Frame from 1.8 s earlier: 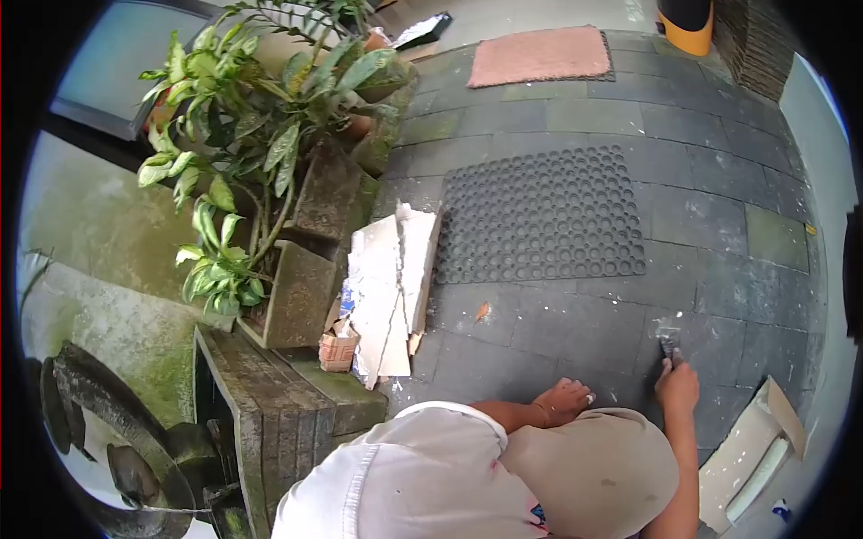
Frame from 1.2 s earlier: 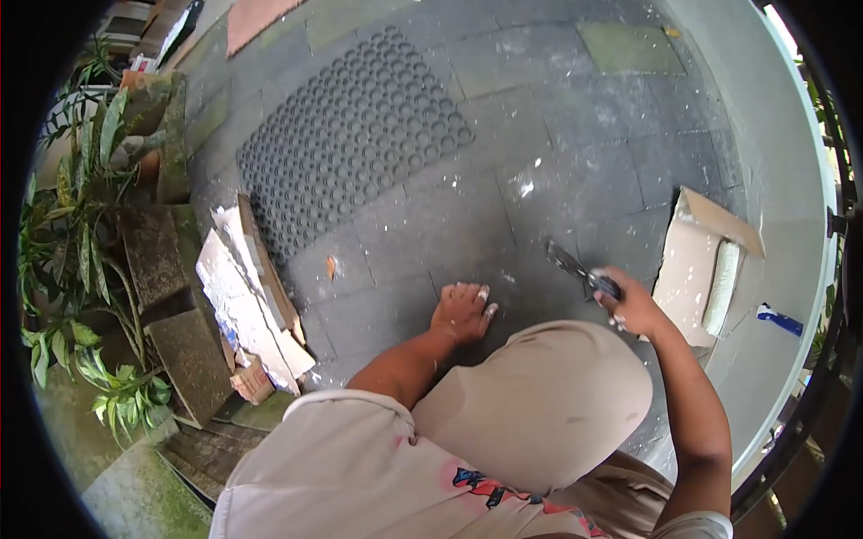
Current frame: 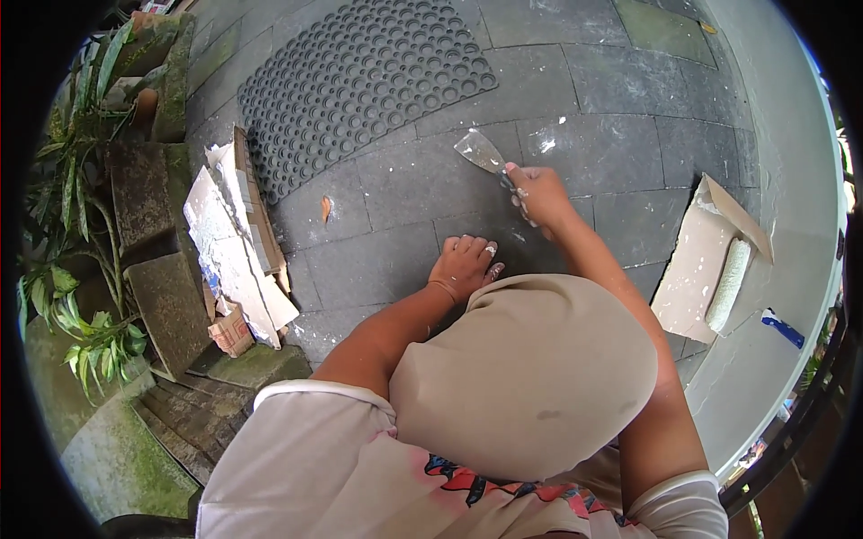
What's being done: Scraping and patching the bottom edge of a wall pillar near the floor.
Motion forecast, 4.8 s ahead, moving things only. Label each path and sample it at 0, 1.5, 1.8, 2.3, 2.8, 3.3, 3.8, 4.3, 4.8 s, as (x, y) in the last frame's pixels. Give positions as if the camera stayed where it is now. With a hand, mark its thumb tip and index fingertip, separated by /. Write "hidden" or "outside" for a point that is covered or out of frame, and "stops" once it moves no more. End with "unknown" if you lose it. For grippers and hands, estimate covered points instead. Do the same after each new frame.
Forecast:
metal putty knife with dark handle: (498, 166) (655, 363) (624, 360) (626, 381) (624, 363) (626, 363) (664, 348) (655, 342) (656, 326)
left hand: (499, 268)/(492, 245) (495, 229)/(495, 212) (591, 203)/(598, 177) (563, 259)/(566, 242) (574, 226)/(579, 216) (589, 250)/(598, 242) (586, 243)/(594, 235) stops
right hand: (509, 166)/(514, 192) (649, 388)/(658, 370) (617, 383)/(627, 367) (614, 397)/(627, 382) (615, 385)/(623, 369) (615, 381)/(623, 366) (650, 366)/(663, 354) (639, 362)/(654, 348) (643, 352)/(639, 349)

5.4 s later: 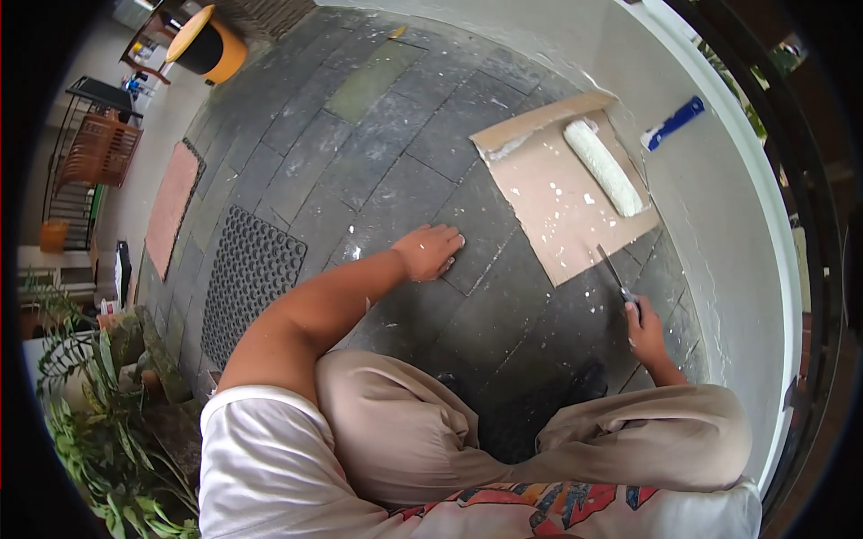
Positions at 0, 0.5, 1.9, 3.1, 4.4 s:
metal putty knife with dark handle: (620, 283) (619, 175) (507, 116) (541, 93) (522, 93)
left hand: (449, 264)/(455, 246) (331, 272)/(330, 199) (341, 291)/(333, 225) (337, 291)/(327, 226) unknown
right hand: (629, 305)/(629, 301) (634, 200)/(632, 177) (505, 138)/(508, 135) (535, 111)/(538, 113) (515, 114)/(521, 112)

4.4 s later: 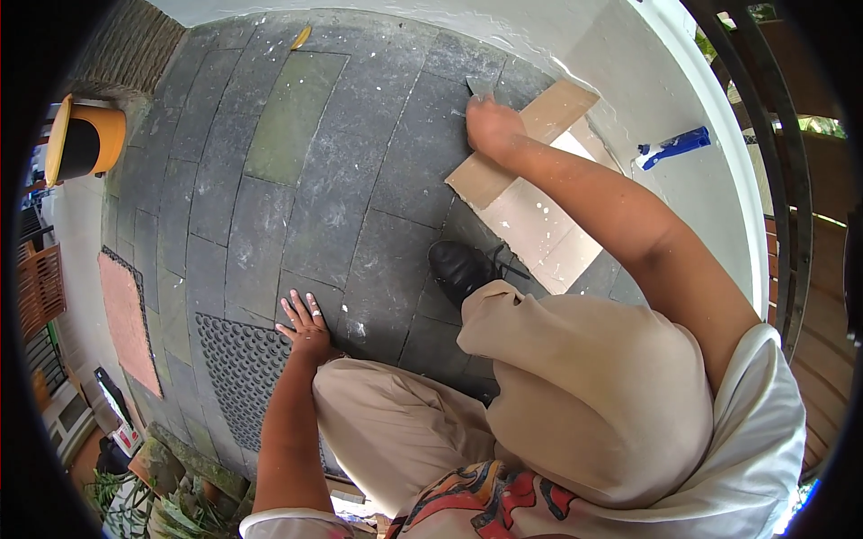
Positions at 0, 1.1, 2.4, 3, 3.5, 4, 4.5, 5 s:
metal putty knife with dark handle: (481, 93) (460, 80) (382, 40) (318, 93) (300, 89) (292, 54) (290, 52) (294, 61)
right hand: (480, 122)/(482, 115) (475, 102)/(474, 96) (400, 57)/(398, 49) (339, 107)/(334, 101) (314, 102)/(314, 98) (308, 63)/(306, 60) (304, 62)/(303, 60) (313, 73)/(308, 69)

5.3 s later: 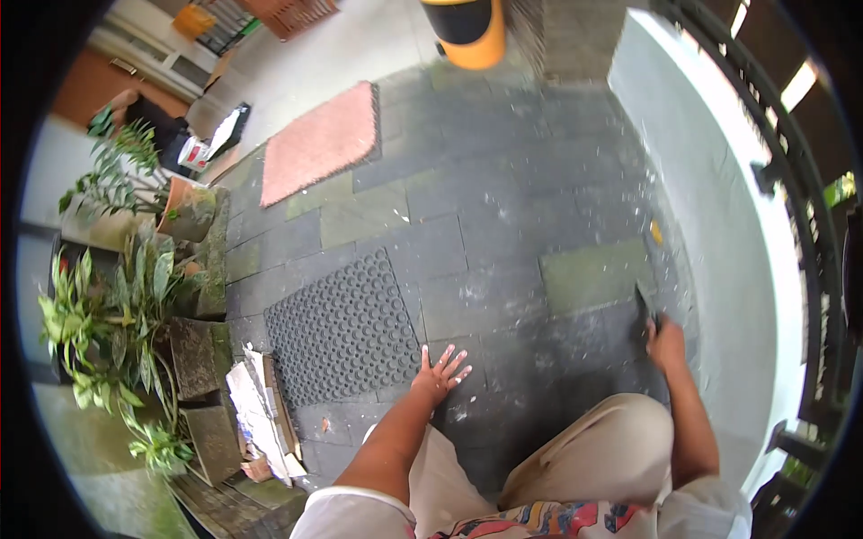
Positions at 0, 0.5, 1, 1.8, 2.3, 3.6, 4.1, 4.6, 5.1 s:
metal putty knife with dark handle: (647, 310) (667, 350) (654, 344) (657, 236) (646, 193) (497, 183) (550, 132) (548, 118) (631, 155)
left hand: (432, 409)/(471, 364) (358, 229)/(354, 215) (362, 347)/(353, 329) (438, 265)/(419, 212) (431, 274)/(414, 217) (394, 235)/(394, 223) (409, 223)/(405, 211) (394, 235)/(387, 223) (428, 215)/(424, 205)
right hand: (651, 321)/(658, 323) (667, 353)/(672, 353) (657, 337)/(661, 342) (650, 238)/(661, 245) (654, 202)/(656, 197) (510, 186)/(500, 172) (557, 140)/(557, 132) (550, 125)/(552, 118) (631, 162)/(635, 154)

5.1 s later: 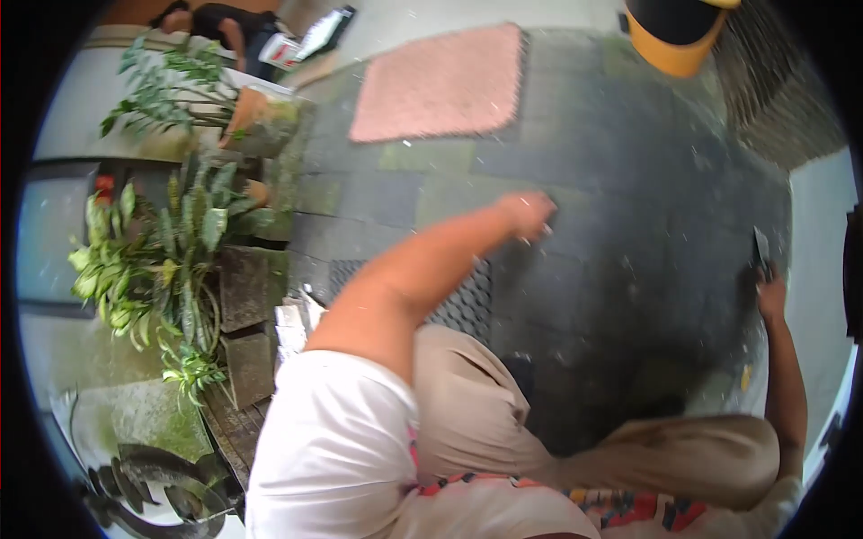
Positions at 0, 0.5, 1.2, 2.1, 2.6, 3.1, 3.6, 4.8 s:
metal putty knife with dark handle: (765, 259) (764, 249) (747, 310) (752, 313) (748, 332) (771, 330) (779, 311) (788, 288)
left hand: (545, 233)/(544, 215) (552, 247)/(554, 228) (570, 242)/(582, 217) (547, 254)/(561, 233) (553, 259)/(563, 242) (563, 258)/(575, 244) (563, 259)/(572, 245) (567, 266)/(579, 245)
right hand: (761, 268)/(767, 258) (753, 264)/(766, 251) (736, 307)/(751, 309) (740, 303)/(729, 311) (746, 333)/(736, 342) (767, 330)/(769, 335) (768, 328)/(773, 332) (784, 308)/(788, 306)

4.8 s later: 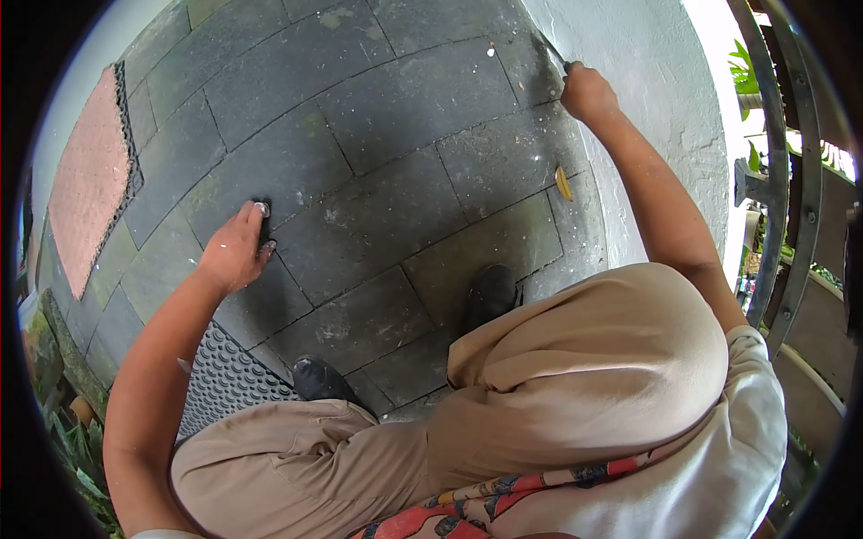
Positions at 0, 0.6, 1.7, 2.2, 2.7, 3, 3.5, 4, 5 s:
metal putty knife with dark handle: (561, 61) (567, 75) (584, 154) (597, 207) (594, 246) (588, 250) (586, 199) stops
left hand: (265, 246)/(260, 216) (267, 248)/(262, 214) (266, 256)/(257, 220) (258, 258)/(255, 226) (233, 232)/(233, 204) (228, 220)/(227, 193) (264, 222)/(263, 161) (265, 228)/(263, 159) (260, 228)/(261, 159)
right hand: (570, 83)/(575, 79) (577, 101)/(582, 92) (593, 179)/(594, 175) (603, 233)/(604, 230) (601, 269)/(601, 263) (591, 264)/(598, 265) (587, 218)/(593, 218) stops

